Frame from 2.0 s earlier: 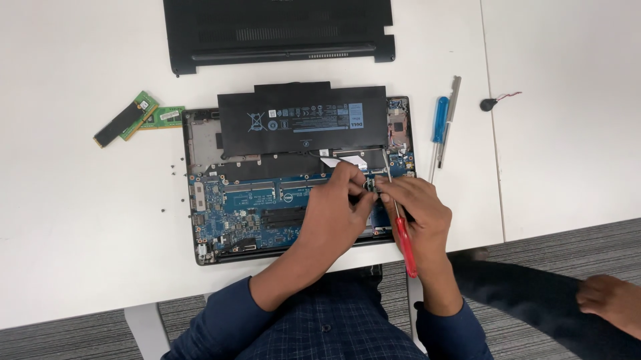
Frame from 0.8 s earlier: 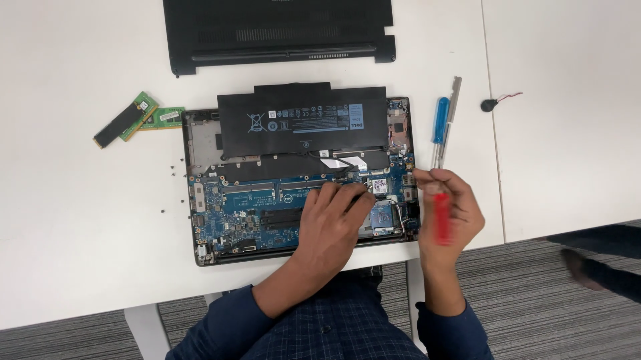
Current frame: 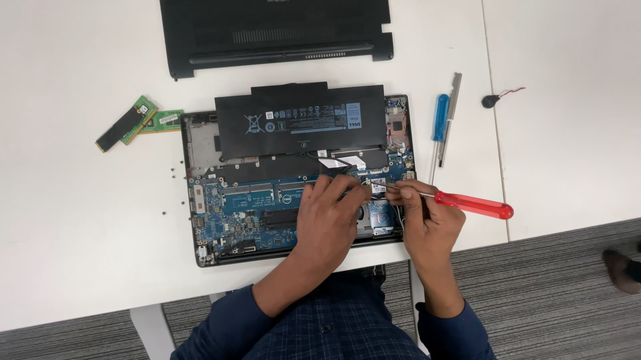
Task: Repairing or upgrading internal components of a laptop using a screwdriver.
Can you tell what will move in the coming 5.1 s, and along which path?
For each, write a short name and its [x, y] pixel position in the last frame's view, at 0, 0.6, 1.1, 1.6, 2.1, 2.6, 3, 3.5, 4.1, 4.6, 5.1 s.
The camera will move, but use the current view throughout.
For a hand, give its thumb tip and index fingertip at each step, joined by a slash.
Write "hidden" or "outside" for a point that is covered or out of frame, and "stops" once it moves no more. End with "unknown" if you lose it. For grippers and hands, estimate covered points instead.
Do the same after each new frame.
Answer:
red-handled screwdriver: [444, 199] [445, 193] [462, 219] [392, 227] [394, 230] [396, 227] [402, 220] [435, 221] [443, 206] stops
left hand: [352, 205]/[368, 193] [348, 212]/[366, 198] [367, 224]/[365, 204] [364, 223]/[364, 202] [351, 211]/[360, 196] [350, 209]/[354, 205] [358, 208]/[355, 205] [358, 211]/[358, 208] [358, 208]/[355, 208] [359, 215]/[359, 207] [359, 214]/[354, 207]
right hand: [404, 185]/[397, 182] [406, 184]/[399, 182] [423, 199]/[416, 189] [376, 195]/[374, 185] [378, 200]/[369, 182] [374, 199]/[369, 186] [377, 196]/[374, 179] [402, 198]/[400, 181] [402, 196]/[397, 188] stops

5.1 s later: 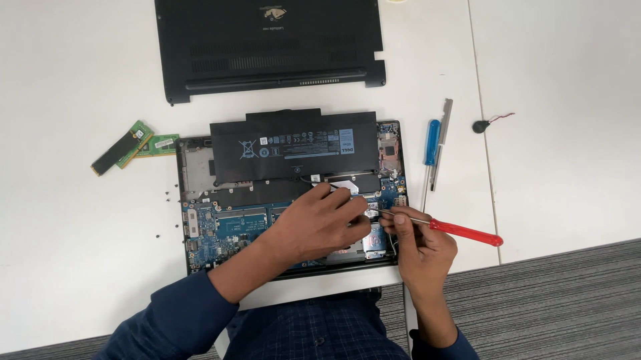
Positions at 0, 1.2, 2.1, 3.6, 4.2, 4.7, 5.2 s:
left hand: [357, 233]/[352, 227] [358, 230]/[358, 227] [360, 229]/[355, 229] [353, 241]/[360, 224] [354, 237]/[361, 220] [364, 221]/[351, 227] [362, 217]/[349, 228]

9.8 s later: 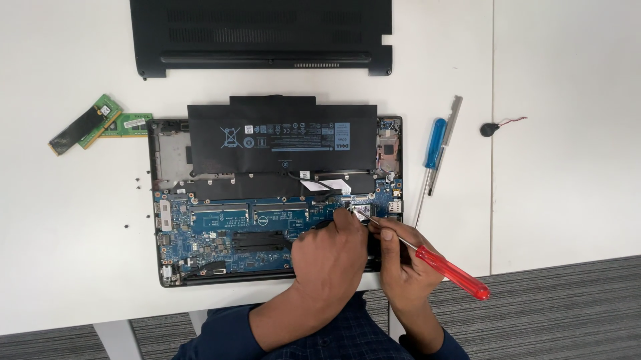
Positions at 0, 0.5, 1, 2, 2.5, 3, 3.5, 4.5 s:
red-handled screwdriver: [425, 255] [424, 254] [424, 256] [428, 254] [429, 250] [434, 246] [433, 244] [431, 249]
left hand: [356, 223]/[344, 237] [358, 226]/[346, 241] [357, 224]/[346, 240] [363, 230]/[350, 243] [360, 247]/[353, 226] [356, 246]/[356, 228] [351, 253]/[356, 233] [354, 251]/[354, 231]

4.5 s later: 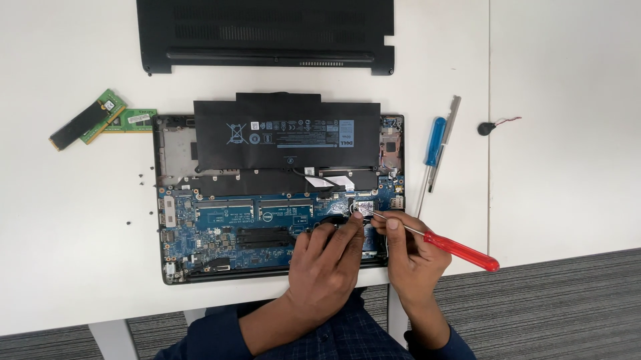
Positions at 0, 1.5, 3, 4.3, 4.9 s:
red-handled screwdriver: [433, 239] [428, 244] [425, 246] [420, 247] [427, 241]
left hand: [359, 242]/[359, 222] [351, 251]/[355, 231] [367, 256]/[353, 237] [352, 258]/[346, 240] [357, 256]/[350, 241]

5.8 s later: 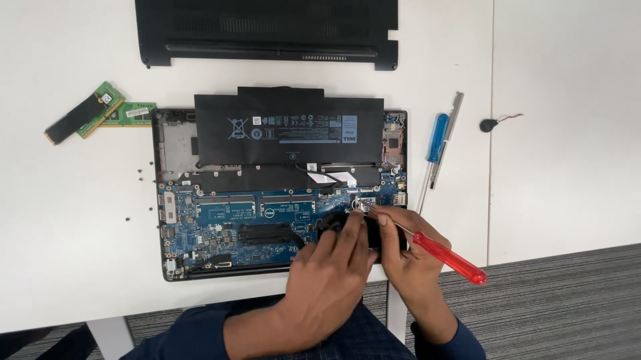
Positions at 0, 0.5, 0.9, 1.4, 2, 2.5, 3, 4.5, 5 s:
red-handled screwdriver: [422, 240] [435, 239] [452, 244] [486, 246] [408, 179] [428, 196] [441, 214] [441, 240] [427, 238]
left hand: [370, 260]/[360, 227] [361, 241]/[354, 221] [367, 222]/[357, 224] [350, 209]/[344, 204] [349, 212]/[350, 195] [353, 208]/[349, 202] [354, 201]/[351, 197] [353, 200]/[351, 193] [348, 203]/[352, 198]
right hand: [382, 215]/[379, 208] [392, 214]/[386, 207] [409, 216]/[401, 206] [442, 219]/[426, 211] [410, 197]/[412, 177] [411, 202]/[399, 197] [403, 200]/[393, 191] [410, 208]/[403, 191] [396, 206]/[391, 190]

